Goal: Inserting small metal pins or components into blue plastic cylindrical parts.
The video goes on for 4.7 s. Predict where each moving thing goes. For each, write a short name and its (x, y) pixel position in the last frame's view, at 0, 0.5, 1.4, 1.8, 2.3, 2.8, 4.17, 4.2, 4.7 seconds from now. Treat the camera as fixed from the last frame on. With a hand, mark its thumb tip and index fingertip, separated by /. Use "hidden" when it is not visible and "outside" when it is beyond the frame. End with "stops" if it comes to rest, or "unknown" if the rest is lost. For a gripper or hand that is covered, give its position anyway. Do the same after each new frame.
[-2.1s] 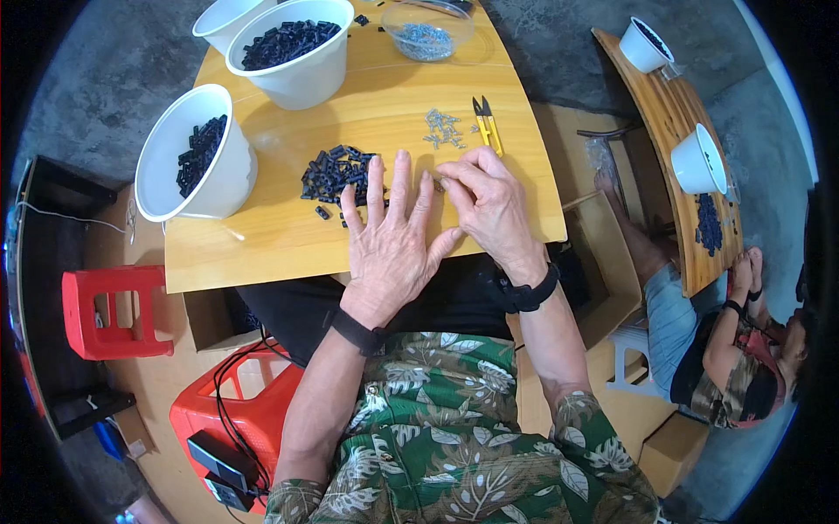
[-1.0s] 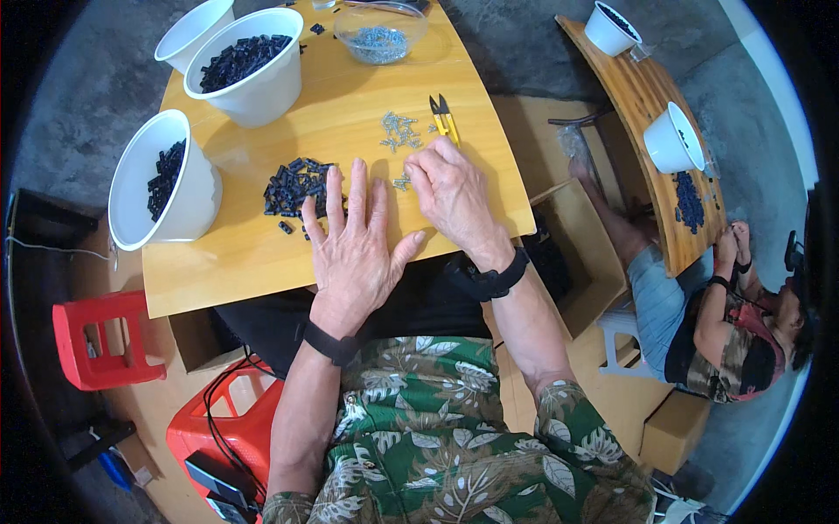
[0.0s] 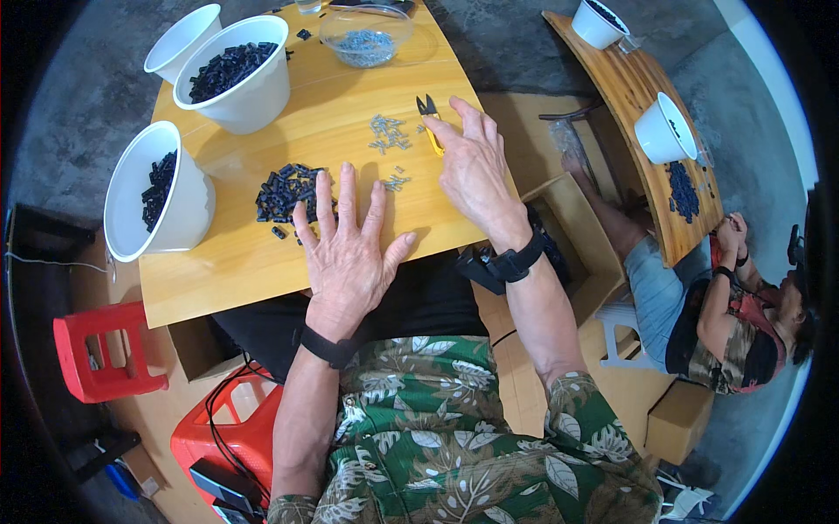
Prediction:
pile of small metal pins: (388, 134) (388, 134) (381, 157) hidden hidden hidden (394, 176) (394, 177) hidden
right hand: (451, 152)/(434, 123) (447, 152)/(423, 123) (391, 148)/(372, 129) (395, 161)/(369, 136) (397, 169)/(357, 141) (402, 192)/(368, 157) (412, 165)/(383, 136) (412, 169)/(385, 141) (402, 185)/(387, 164)

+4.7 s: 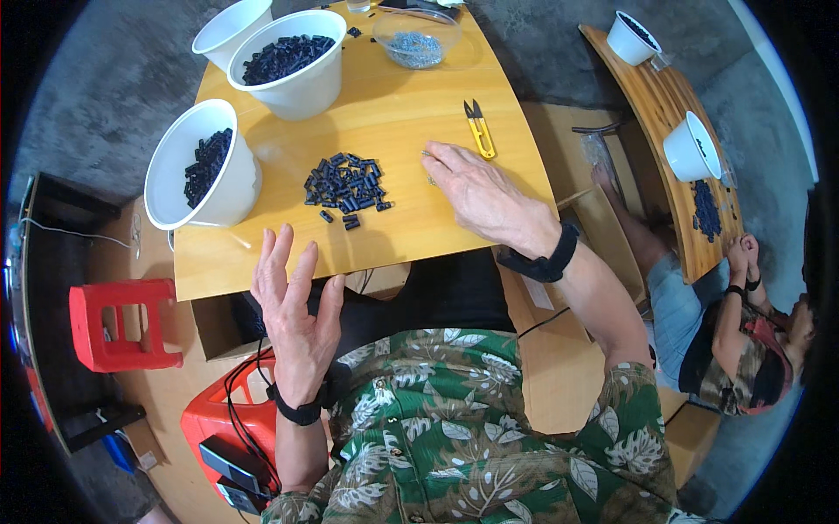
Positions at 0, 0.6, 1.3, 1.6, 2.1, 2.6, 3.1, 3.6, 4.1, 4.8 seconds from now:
blue plastic cylindrical part: (326, 216) (326, 216) (326, 216) (326, 216) (326, 216) (326, 216) (326, 216) (323, 211) (346, 270) (389, 314)
left hand: (326, 280)/(313, 245) (324, 291)/(309, 258) (327, 302)/(306, 273) (344, 304)/(325, 273) (346, 303)/(326, 274) (345, 302)/(328, 272) (316, 264)/(307, 249) (321, 217)/(312, 215) (341, 278)/(343, 267) (377, 325)/(375, 308)
right hand: (446, 182)/(432, 160) (449, 189)/(426, 160) (398, 213)/(394, 210) (357, 226)/(359, 220) (362, 213)/(360, 207) (336, 207)/(336, 203) (372, 204)/(380, 196) (395, 211)/(401, 204) (398, 193)/(404, 188) (393, 311)/(390, 301)

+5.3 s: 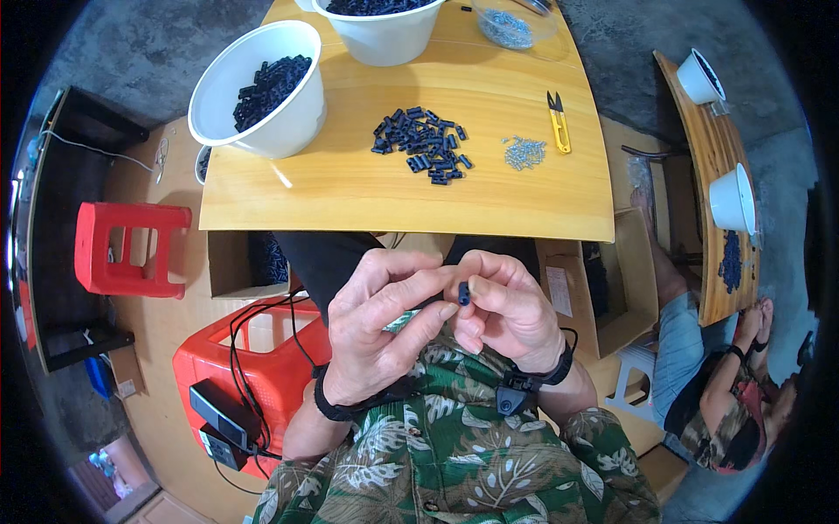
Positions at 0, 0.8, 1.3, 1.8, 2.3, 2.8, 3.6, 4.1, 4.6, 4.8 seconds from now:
blue plastic cylindrical part: (464, 292) (446, 278) (427, 276) (415, 275) (410, 276) (433, 305) (452, 310) (447, 316) (431, 304) (413, 299)
small metal pin: hidden hidden hidden hidden hidden (500, 262) (463, 305) (453, 317) hidden hidden
left hand: (450, 306)/(453, 279) (430, 292)/(438, 272) (416, 286)/(420, 271) (406, 288)/(409, 271) (401, 286)/(405, 269) (429, 318)/(426, 303) (444, 321)/(443, 304) (428, 323)/(441, 309) (419, 310)/(422, 302) (402, 306)/(400, 296)
right hand: (479, 276)/(457, 284) (448, 288)/(451, 280) (503, 200)/(508, 200) (511, 133)/(510, 134) (509, 134)/(512, 130) (505, 263)/(497, 254) (471, 306)/(478, 288) (461, 321)/(464, 297) (472, 293)/(465, 284) (701, 305)/(667, 293)

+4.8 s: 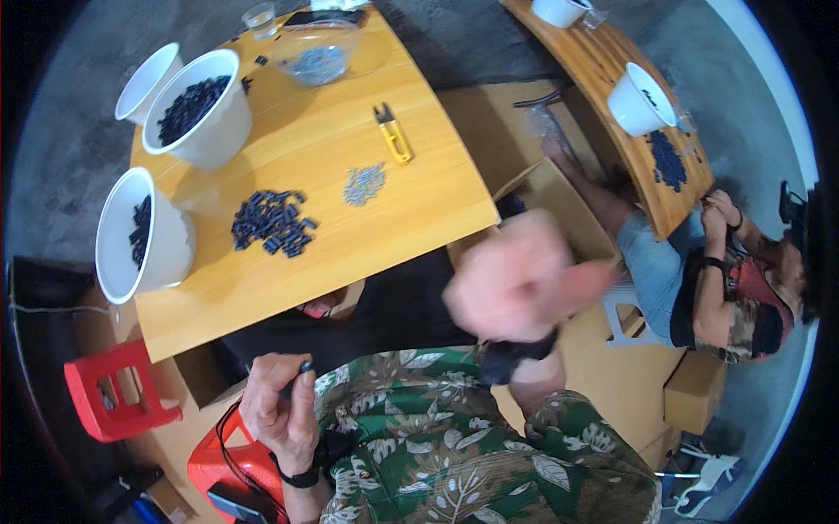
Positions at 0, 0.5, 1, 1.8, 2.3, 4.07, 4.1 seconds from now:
blue plastic cylindrical part: (307, 365) (306, 359) (298, 355) (302, 354) (299, 352) (332, 368) (333, 368)
left hand: (309, 371)/(300, 364) (305, 365)/(298, 357) (299, 363)/(288, 357) (306, 362)/(292, 356) (303, 360)/(288, 354) (334, 375)/(317, 366) (334, 376)/(318, 367)
right hand: (592, 276)/(529, 285) (349, 215)/(354, 215) (285, 206)/(286, 197) (261, 237)/(263, 237) (253, 239)/(259, 233) (346, 358)/(340, 350) (346, 361)/(340, 352)

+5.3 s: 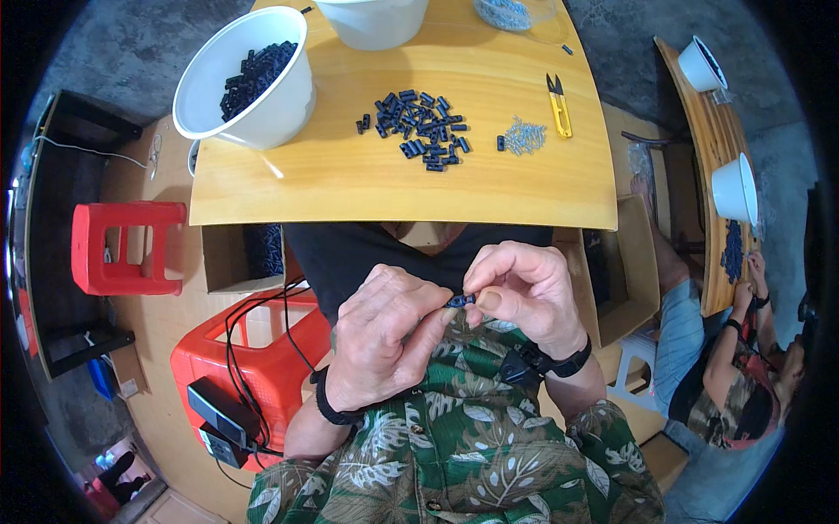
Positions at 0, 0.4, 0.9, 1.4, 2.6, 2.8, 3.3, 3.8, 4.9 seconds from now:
blue plastic cylindrical part: (456, 301) (455, 299) (441, 296) hidden (398, 261) hidden hidden hidden hidden
narrow blue plastic part: (469, 299) (463, 299) (446, 297) hidden (404, 260) hidden hidden hidden hidden
blue plastic cylindrical part: (501, 143) (501, 143) (501, 143) (501, 143) (501, 143) (501, 143) (501, 143) (501, 144) (447, 289)
left hand: (449, 312)/(447, 298) (443, 305)/(447, 296) (441, 310)/(437, 294) (433, 312)/(446, 290) (395, 272)/(383, 255) (277, 250)/(279, 249) (269, 249)/(270, 233) (418, 268)/(416, 257) (435, 292)/(447, 277)
right hand: (474, 301)/(469, 292) (468, 295)/(469, 296) (454, 298)/(455, 298) (451, 306)/(432, 302) (453, 237)/(432, 247) (493, 183)/(481, 196) (495, 160)/(495, 156) (506, 156)/(506, 138) (451, 291)/(459, 266)

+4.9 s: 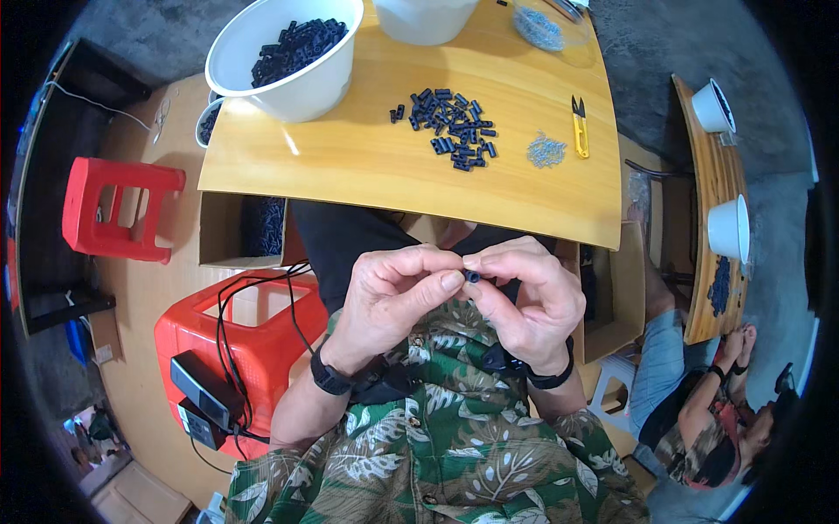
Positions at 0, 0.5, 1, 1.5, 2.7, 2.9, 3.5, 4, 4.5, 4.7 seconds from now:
blue plastic cylindrical part: (472, 276) (467, 274) (483, 278) (471, 265) (456, 256) (454, 263) (466, 294) (468, 289) (461, 295) (464, 296)
left hand: (454, 280)/(466, 267) (453, 286)/(455, 268) (457, 288)/(458, 268) (449, 279)/(465, 256) (440, 264)/(445, 250) (438, 269)/(440, 255) (458, 305)/(458, 282) (450, 296)/(458, 282) stops
right hand: (469, 281)/(484, 257) (471, 285)/(479, 267) (486, 287)/(489, 274) (468, 274)/(476, 275) (548, 119)/(553, 120) (544, 167)/(540, 166) (494, 290)/(504, 265) (488, 289)/(489, 274) (478, 296)/(477, 254) (476, 295)/(476, 252)

